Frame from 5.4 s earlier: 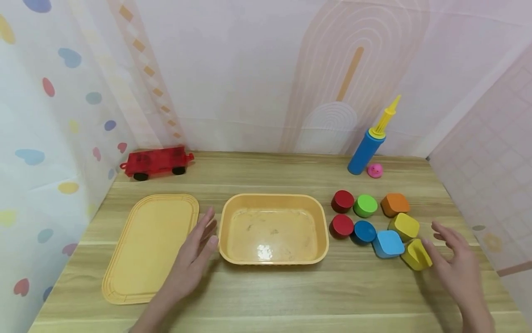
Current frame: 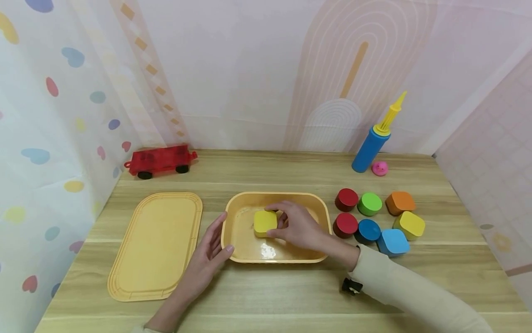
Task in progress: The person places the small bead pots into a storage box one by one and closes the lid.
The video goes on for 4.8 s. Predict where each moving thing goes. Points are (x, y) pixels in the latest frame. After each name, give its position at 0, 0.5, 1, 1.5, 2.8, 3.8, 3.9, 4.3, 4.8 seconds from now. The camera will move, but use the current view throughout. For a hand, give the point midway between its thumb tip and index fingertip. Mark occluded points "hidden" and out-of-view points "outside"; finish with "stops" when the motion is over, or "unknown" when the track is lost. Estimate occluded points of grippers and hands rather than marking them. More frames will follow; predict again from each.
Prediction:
yellow square bead pot: (265, 223) (261, 221) (252, 214) (247, 213) stops
right hand: (254, 222) (253, 219) (245, 212) (242, 212) (241, 212) (251, 212) (253, 212) (259, 214) (280, 214)

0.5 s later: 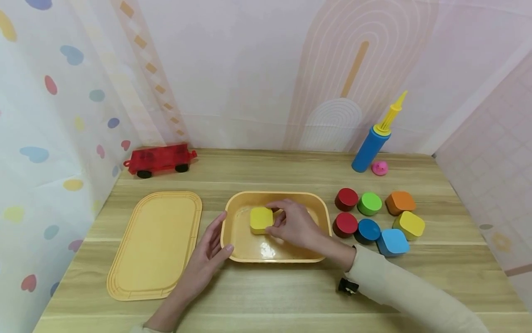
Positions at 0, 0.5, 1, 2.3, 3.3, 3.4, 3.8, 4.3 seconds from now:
yellow square bead pot: (261, 220) (251, 213) (247, 212) stops
right hand: (253, 219) (244, 211) (242, 211) (240, 212) (251, 212) (253, 212) (259, 214) (280, 214)

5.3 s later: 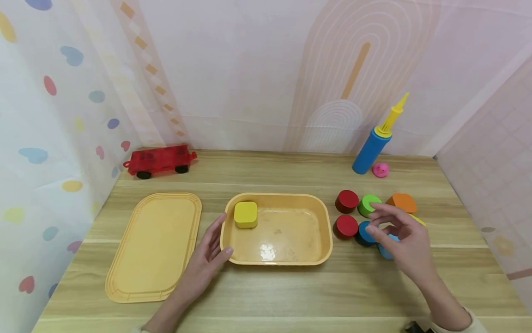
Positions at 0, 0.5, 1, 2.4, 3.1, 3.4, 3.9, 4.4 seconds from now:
yellow square bead pot: (418, 221) (418, 221) (418, 221) (418, 221) (418, 221) (418, 221) (410, 227) (409, 227)
right hand: (357, 217) (394, 215) (409, 213) (404, 217) (404, 218) (402, 221) (402, 224) (401, 227)

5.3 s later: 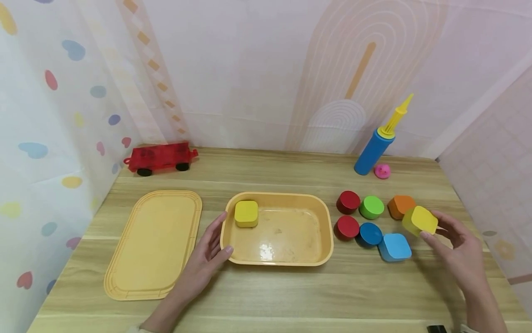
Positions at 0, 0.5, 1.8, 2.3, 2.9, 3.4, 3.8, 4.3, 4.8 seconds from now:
yellow square bead pot: (420, 222) (406, 220) (345, 217) (323, 214) (302, 212) (286, 216) (280, 219) (275, 218) (270, 214)
right hand: (411, 221) (398, 220) (336, 215) (313, 212) (293, 210) (277, 214) (271, 218) (265, 217) (260, 213)

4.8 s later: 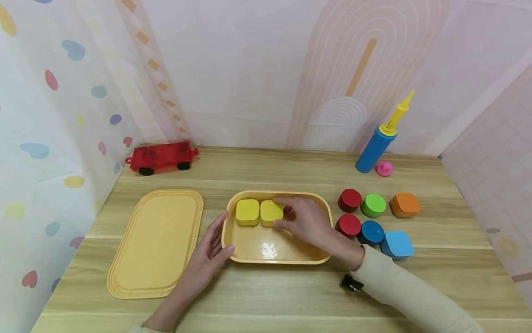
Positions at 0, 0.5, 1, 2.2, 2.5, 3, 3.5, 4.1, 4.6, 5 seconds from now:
right hand: (261, 211) (260, 211) (261, 212) (264, 210) (266, 210) (281, 208) (305, 207) (335, 201) (364, 195) (381, 190)

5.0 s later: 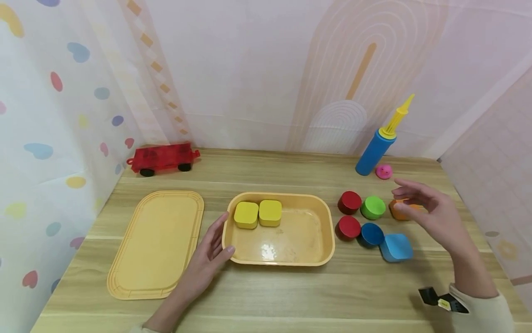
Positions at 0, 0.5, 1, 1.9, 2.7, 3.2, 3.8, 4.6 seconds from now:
orange square bead pot: (403, 210) (403, 210) (403, 210) (404, 209) (408, 207) (414, 199) (401, 197) (366, 205)
right hand: (381, 192) (395, 194) (396, 199) (394, 207) (399, 205) (405, 198) (393, 196) (357, 203)

